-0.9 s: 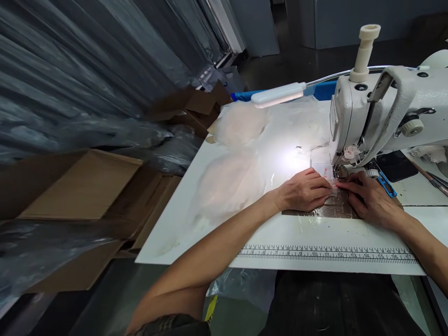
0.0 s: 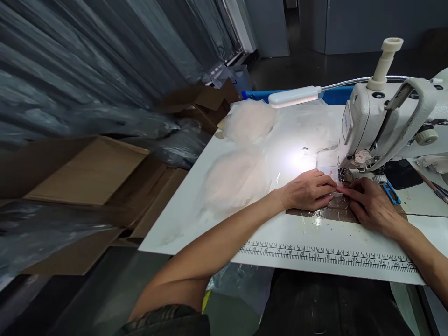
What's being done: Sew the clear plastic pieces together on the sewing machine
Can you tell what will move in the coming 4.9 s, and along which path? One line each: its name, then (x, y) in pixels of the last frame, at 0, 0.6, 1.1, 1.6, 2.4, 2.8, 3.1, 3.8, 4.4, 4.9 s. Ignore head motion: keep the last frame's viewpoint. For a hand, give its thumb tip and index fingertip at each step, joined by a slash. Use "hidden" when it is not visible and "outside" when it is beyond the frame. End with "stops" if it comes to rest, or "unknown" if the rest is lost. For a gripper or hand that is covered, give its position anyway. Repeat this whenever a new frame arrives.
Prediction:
left hand: (332, 195)/(332, 194) (335, 197)/(337, 197) (336, 200)/(337, 199) (336, 199)/(335, 201) (331, 199)/(330, 201) (333, 201)/(332, 201) (333, 200)/(333, 201) (332, 200)/(331, 202) (335, 211)/(332, 188) (335, 210)/(330, 190)
right hand: (349, 198)/(334, 189) (352, 193)/(339, 186) (347, 210)/(332, 207) (350, 196)/(335, 185) (350, 197)/(334, 188) (351, 197)/(335, 189) (350, 198)/(336, 190) (355, 197)/(339, 186) (352, 203)/(337, 200) (352, 203)/(334, 200)

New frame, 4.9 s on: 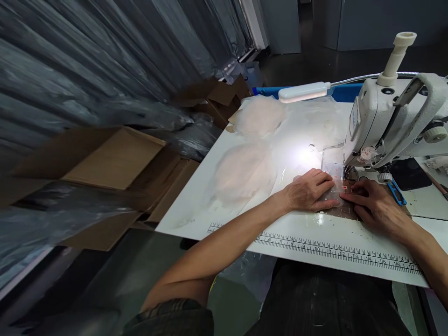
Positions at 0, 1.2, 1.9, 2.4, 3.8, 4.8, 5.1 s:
sheer translucent plastic piece: (334, 192) (334, 188) (333, 183) (333, 182) (334, 190) (332, 181) (332, 179)
left hand: (338, 206)/(334, 187) (341, 196)/(336, 182) (336, 185)/(342, 174) (337, 186)/(342, 174) (335, 196)/(335, 198) (331, 198)/(336, 199) (330, 197)/(338, 192)
right hand: (355, 201)/(338, 197) (354, 200)/(339, 195) (353, 196)/(339, 189) (353, 196)/(340, 189) (355, 197)/(341, 191) (353, 195)/(341, 187) (352, 192)/(342, 182)

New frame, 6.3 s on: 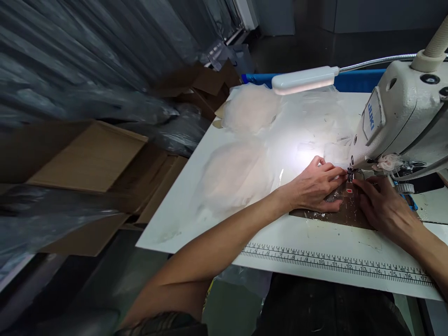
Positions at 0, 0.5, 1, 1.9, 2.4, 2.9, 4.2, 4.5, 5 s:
sheer translucent plastic piece: (337, 172) (336, 167) (336, 157) hidden hidden hidden hidden hidden hidden
sheer translucent plastic piece: hidden hidden hidden hidden hidden (239, 174) (358, 229) (353, 222) (332, 192)
left hand: (342, 200)/(345, 180) (343, 200)/(344, 178) (339, 194)/(349, 173) unknown
right hand: (362, 195)/(353, 181) (372, 184)/(368, 184) (375, 189)/(371, 187) (371, 201)/(362, 187) (364, 205)/(357, 189) (363, 202)/(358, 190) (367, 268)/(340, 213) (370, 233)/(344, 226) (357, 197)/(354, 202)

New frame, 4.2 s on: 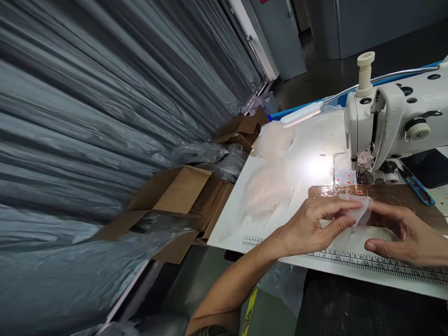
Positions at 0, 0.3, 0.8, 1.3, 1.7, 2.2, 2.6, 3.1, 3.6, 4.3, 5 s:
sheer translucent plastic piece: (352, 216) (349, 211) (341, 193) (341, 200) (352, 204) (345, 201) (346, 201) (349, 203) (349, 203) (351, 204) (347, 201)
left hand: (354, 220)/(365, 208) (333, 186)/(337, 172) (334, 166)/(333, 167) (352, 153)/(350, 158) (359, 203)/(357, 190) (348, 195)/(354, 190) (351, 196)/(353, 200) (351, 197)/(351, 199) (351, 195)/(350, 199) (352, 200)/(350, 202) (351, 199)/(348, 202)
right hand: (361, 246)/(341, 206) (362, 218)/(349, 219) (362, 194)/(363, 200) (364, 187)/(368, 199) (365, 195)/(368, 197) (358, 200)/(356, 200) (370, 192)/(364, 194) (365, 195)/(354, 185) (371, 198)/(356, 191) (375, 191)/(359, 189) (370, 199)/(356, 191)

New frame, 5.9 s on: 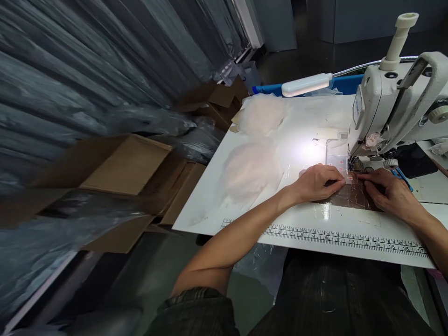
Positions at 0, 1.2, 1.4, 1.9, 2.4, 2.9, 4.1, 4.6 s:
right hand: (366, 182)/(352, 178) (367, 184)/(352, 176) (367, 183)/(355, 177) (366, 184)/(355, 180) (362, 186)/(345, 179) (360, 180)/(345, 171) (362, 184)/(348, 174) (366, 186)/(351, 180)

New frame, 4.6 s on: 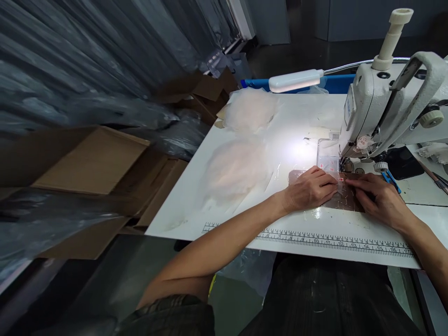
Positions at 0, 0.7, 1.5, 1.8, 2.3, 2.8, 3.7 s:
sheer translucent plastic piece: (330, 189) (331, 188) (331, 187) (331, 178) (330, 178) (331, 177) (330, 185)
left hand: (337, 188)/(332, 190) (336, 181)/(334, 180) (336, 186)/(337, 175) (336, 178)/(338, 170) (335, 178)/(339, 170) (335, 179)/(339, 171) (332, 186)/(332, 188)
right hand: (357, 188)/(342, 181) (351, 194)/(338, 188) (351, 192)/(338, 185) (350, 189)/(339, 180) (348, 189)/(338, 180) (347, 189)/(338, 180) (351, 189)/(339, 179)

